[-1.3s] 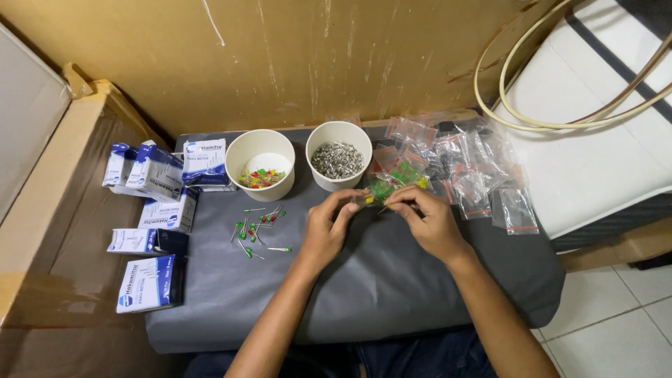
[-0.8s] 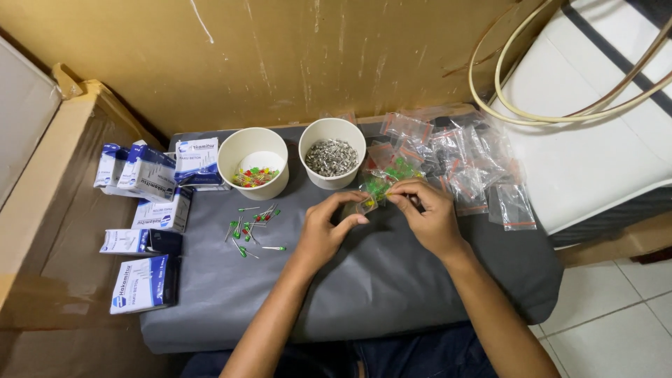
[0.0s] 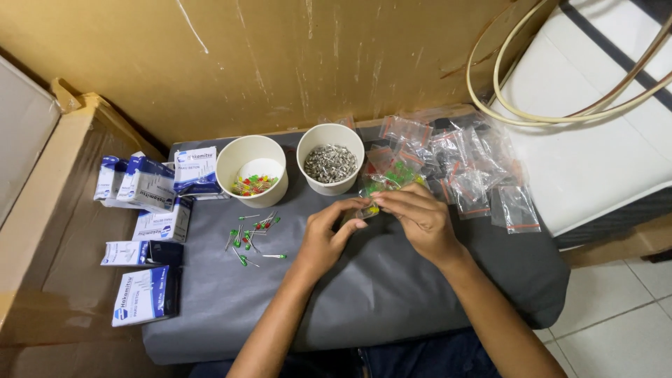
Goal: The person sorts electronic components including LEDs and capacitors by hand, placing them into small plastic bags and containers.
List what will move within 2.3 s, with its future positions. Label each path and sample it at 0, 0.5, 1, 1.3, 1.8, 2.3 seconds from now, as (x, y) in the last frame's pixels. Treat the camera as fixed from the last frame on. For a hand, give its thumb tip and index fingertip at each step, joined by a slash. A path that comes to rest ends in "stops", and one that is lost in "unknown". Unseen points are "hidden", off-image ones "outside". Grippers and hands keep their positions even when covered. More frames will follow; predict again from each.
small clear zip bag with yellow LEDs: (369, 210) (370, 210) (366, 215) (372, 219) (367, 224) (368, 224)
left hand: (367, 219)/(365, 205) (361, 213)/(366, 204) (353, 209)/(361, 199) (363, 217)/(370, 203) stops
right hand: (385, 204)/(374, 201) (380, 207)/(380, 202) (379, 204)/(378, 204) (379, 205)/(379, 205) (376, 210)/(376, 213) (375, 213)/(374, 215)

